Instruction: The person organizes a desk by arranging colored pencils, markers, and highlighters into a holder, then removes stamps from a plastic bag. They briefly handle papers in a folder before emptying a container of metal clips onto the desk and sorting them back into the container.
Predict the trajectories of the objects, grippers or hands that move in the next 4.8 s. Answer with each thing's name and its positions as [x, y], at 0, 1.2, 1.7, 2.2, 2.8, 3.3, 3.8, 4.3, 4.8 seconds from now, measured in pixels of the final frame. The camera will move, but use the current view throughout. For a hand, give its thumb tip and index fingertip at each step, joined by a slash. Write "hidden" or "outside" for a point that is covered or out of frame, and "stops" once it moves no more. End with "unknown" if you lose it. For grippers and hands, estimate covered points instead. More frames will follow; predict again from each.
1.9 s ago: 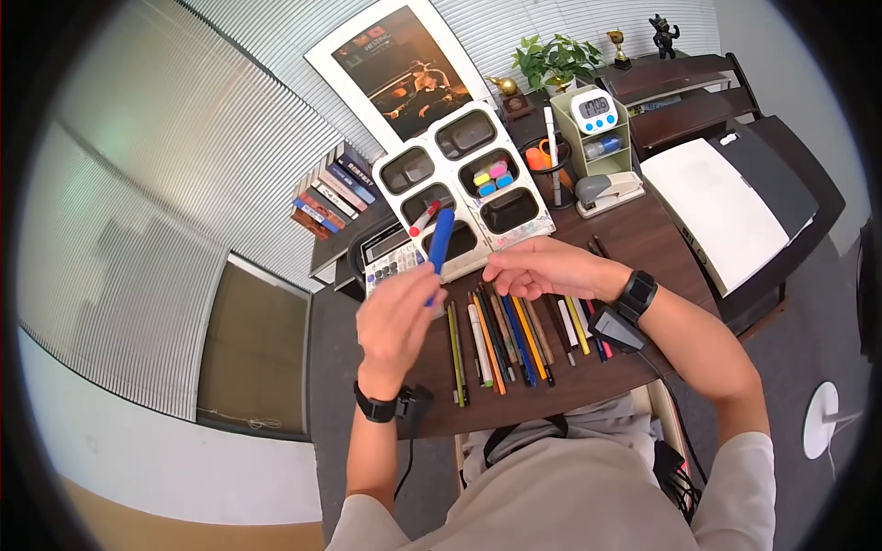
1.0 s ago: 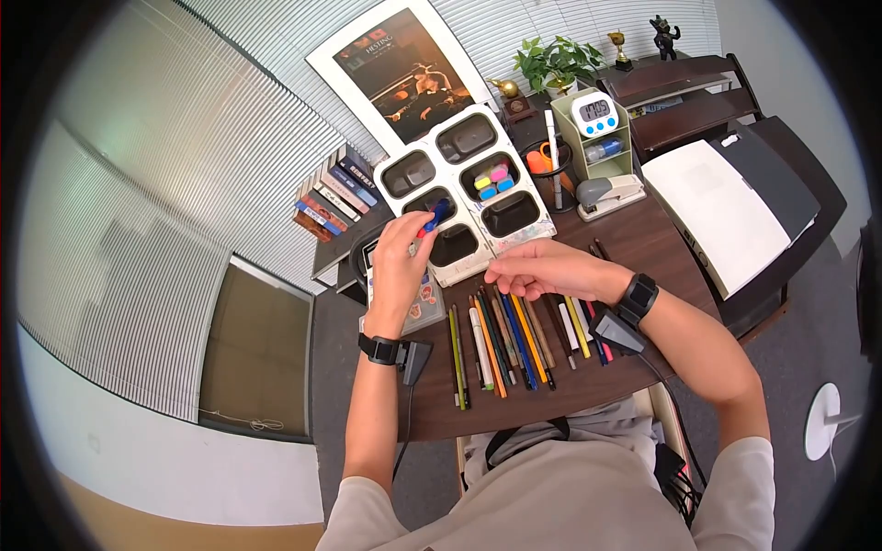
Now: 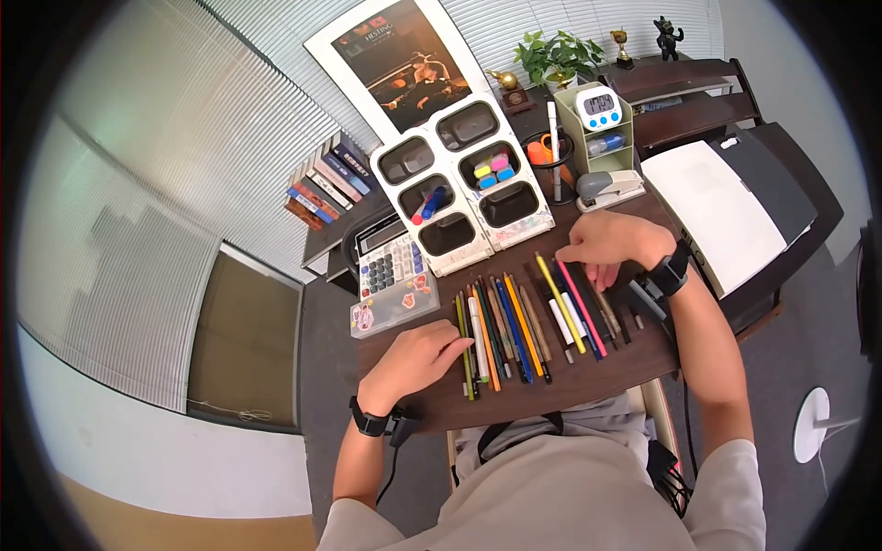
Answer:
left hand: [467, 342]/[450, 347] [476, 325]/[461, 333] [454, 299]/[443, 308] [459, 314]/[462, 311] [475, 339]/[476, 315] [463, 319]/[471, 303] [469, 322]/[466, 293] [494, 389]/[496, 305] [491, 377]/[489, 295]
right hand: [564, 255]/[591, 269] [549, 252]/[564, 271] [536, 249]/[559, 262] [531, 243]/[551, 256] stops

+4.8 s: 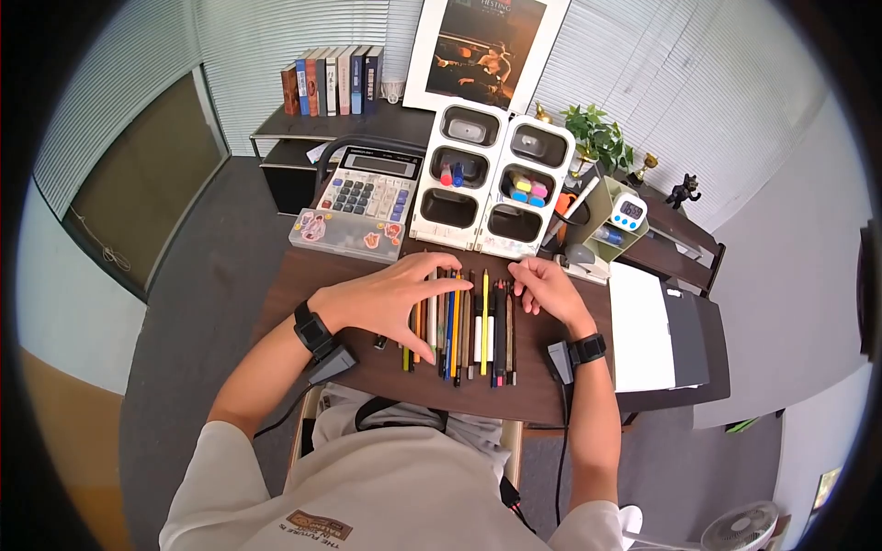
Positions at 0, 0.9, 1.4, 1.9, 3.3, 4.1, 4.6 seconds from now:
white marker with green end: [433, 315] [438, 291] [440, 283] [451, 286] [459, 179] [467, 182] [467, 182]
left hand: [425, 358]/[472, 287] [433, 326]/[474, 272] [439, 316]/[461, 263] [442, 326]/[460, 248] [435, 268]/[428, 204] [436, 269]/[435, 209] [444, 301]/[468, 281]
right hand: [512, 266]/[518, 285] [511, 265]/[519, 286] [507, 266]/[509, 284] [449, 313]/[456, 323] [476, 182]/[471, 216] [496, 387]/[491, 286] [472, 360]/[472, 240]

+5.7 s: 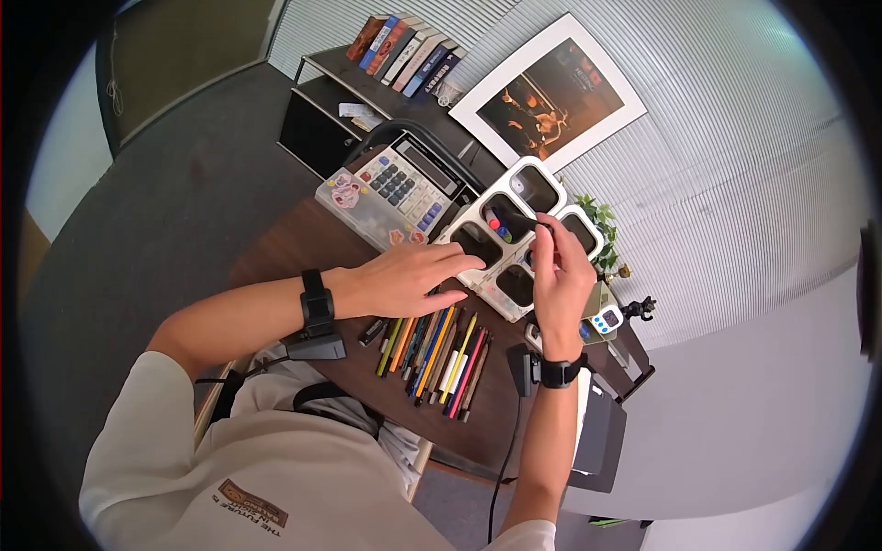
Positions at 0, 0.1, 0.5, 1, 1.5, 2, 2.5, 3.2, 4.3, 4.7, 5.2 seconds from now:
black marker: [528, 220] [516, 216] [503, 216] stops
black pen: [372, 332] [372, 332] [372, 332] [372, 332] [372, 332] [372, 332] [372, 332] [398, 328] [503, 275] [502, 263] [522, 284]
light brown pen: [475, 379] [475, 379] [475, 379] [475, 379] [475, 379] [475, 379] [501, 354] [487, 371] stops
left hand: [457, 297]/[477, 266] [457, 297]/[477, 266] [457, 300]/[473, 274] [455, 302]/[469, 279] [455, 301]/[466, 282] [453, 293]/[456, 284] [451, 282]/[459, 275] [430, 310]/[435, 306] [449, 281]/[468, 282] [456, 263]/[471, 260] [457, 309]/[473, 303]
right hand: [539, 232]/[540, 219] [530, 222]/[530, 211] [495, 234]/[508, 210] [509, 252]/[516, 231] [480, 364]/[496, 381] [471, 349]/[475, 364] [492, 341]/[493, 360] [502, 342]/[498, 360] [504, 339]/[499, 352] stops

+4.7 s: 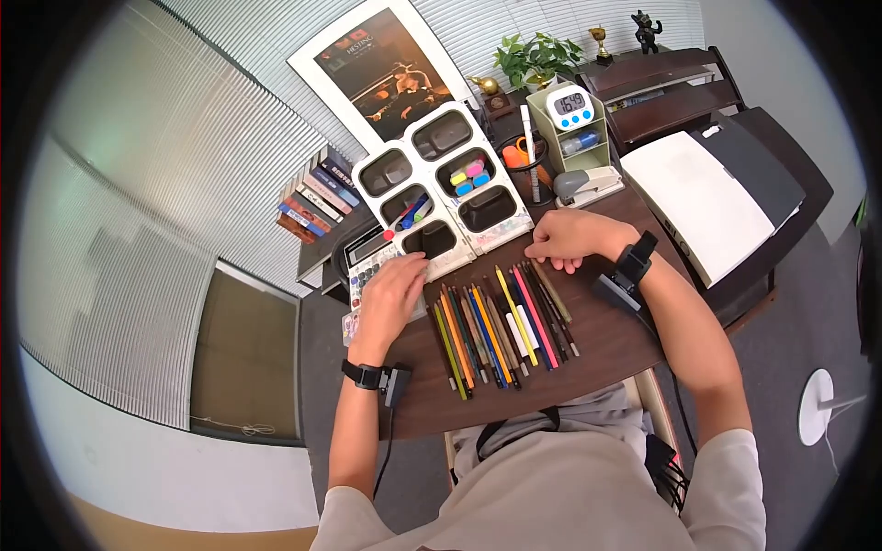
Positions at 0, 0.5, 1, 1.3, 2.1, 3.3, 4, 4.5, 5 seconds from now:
white pen with black cap: [517, 333] [517, 333] [517, 333] [514, 322] [431, 254] [430, 243] stops
white pen with black cap: [528, 326] [528, 326] [528, 326] [528, 326] [528, 326] [528, 326] [528, 326] [528, 326] [515, 310]
bunch of colored pencils: [489, 331] [489, 331] [489, 331] [496, 310] [495, 331] [495, 331] [495, 331] [495, 331] [493, 306]
left hand: [422, 277]/[423, 263] [448, 304]/[448, 287] [501, 362]/[522, 346] [509, 361]/[528, 342] [430, 268]/[433, 255] [430, 265]/[431, 254] [435, 265]/[433, 254] [523, 357]/[546, 339] [520, 354]/[537, 337]

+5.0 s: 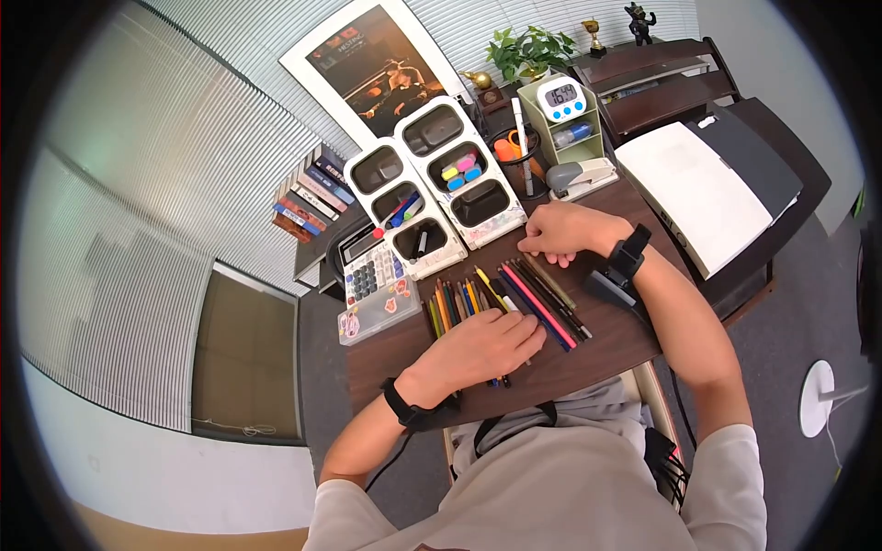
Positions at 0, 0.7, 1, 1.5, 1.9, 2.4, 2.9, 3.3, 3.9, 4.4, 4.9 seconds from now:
white pen with black cap: [510, 304] [431, 249] [429, 239] stops
light brown pen: [551, 282] [551, 282] [551, 282] [551, 282] [551, 282] [551, 282] [551, 282] [552, 286] [537, 286] [499, 250] [472, 277]
bunch of colored pencils: [488, 300] [490, 326] [490, 326] [490, 326] [490, 326] [490, 326] [490, 326] [490, 326] [500, 322] stops
left hand: [515, 349]/[533, 331] [423, 285]/[437, 265] [425, 267]/[435, 250] [431, 261]/[435, 248] [430, 258]/[425, 247] [430, 259]/[420, 247] [429, 269]/[421, 254] [449, 352]/[431, 354] [480, 322]/[469, 319] [445, 285]/[445, 275] [461, 294]/[458, 268]
right hand: [523, 247]/[545, 256] [523, 246]/[545, 255] [524, 247]/[546, 256] [524, 246]/[546, 256] [526, 247]/[546, 256] [523, 246]/[545, 256] [523, 246]/[545, 255] [534, 273]/[563, 279] [527, 277]/[550, 283] [508, 256]/[511, 250] [476, 278]/[482, 287]

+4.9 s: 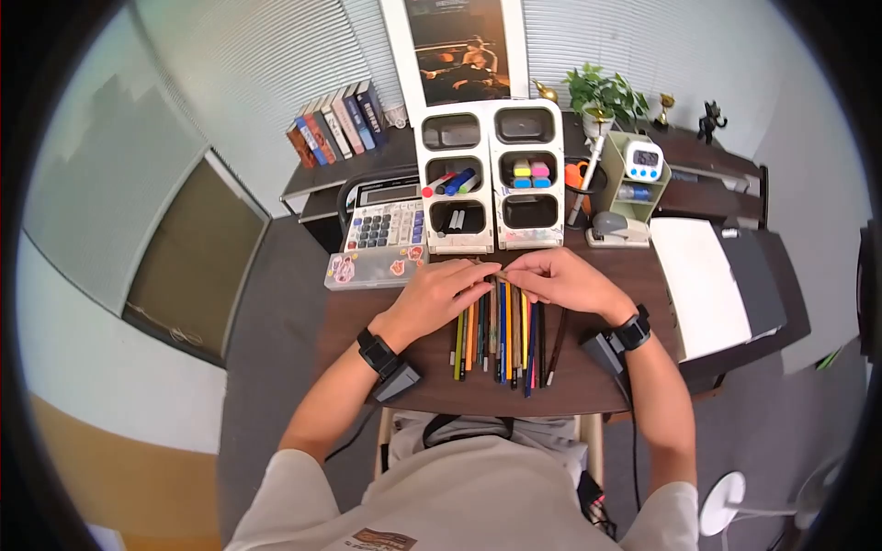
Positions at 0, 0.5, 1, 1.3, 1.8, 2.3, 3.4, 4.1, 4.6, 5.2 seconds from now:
light brown pen: [504, 277] [493, 274] [469, 242] [463, 243] [456, 227] [456, 227] [456, 227] hidden hidden hidden
dark brown pen: [558, 344] [558, 344] [558, 344] [558, 344] [558, 344] [558, 344] [512, 277] [485, 240] stops
left hand: [484, 288]/[495, 263] [471, 276]/[472, 253] [468, 269]/[463, 228] [467, 268]/[463, 228] [469, 273]/[471, 250] [467, 270]/[471, 257] [484, 303]/[486, 286] [467, 268]/[462, 237] [465, 263]/[459, 234] [451, 255]/[446, 234]
right hand: [510, 279]/[506, 289] [503, 291]/[487, 264] [489, 271]/[478, 254] [485, 268]/[471, 234] [510, 259]/[502, 251] [528, 291]/[531, 287] [494, 292]/[487, 275] [504, 264]/[491, 255] [497, 257]/[485, 243] [495, 267]/[482, 241]

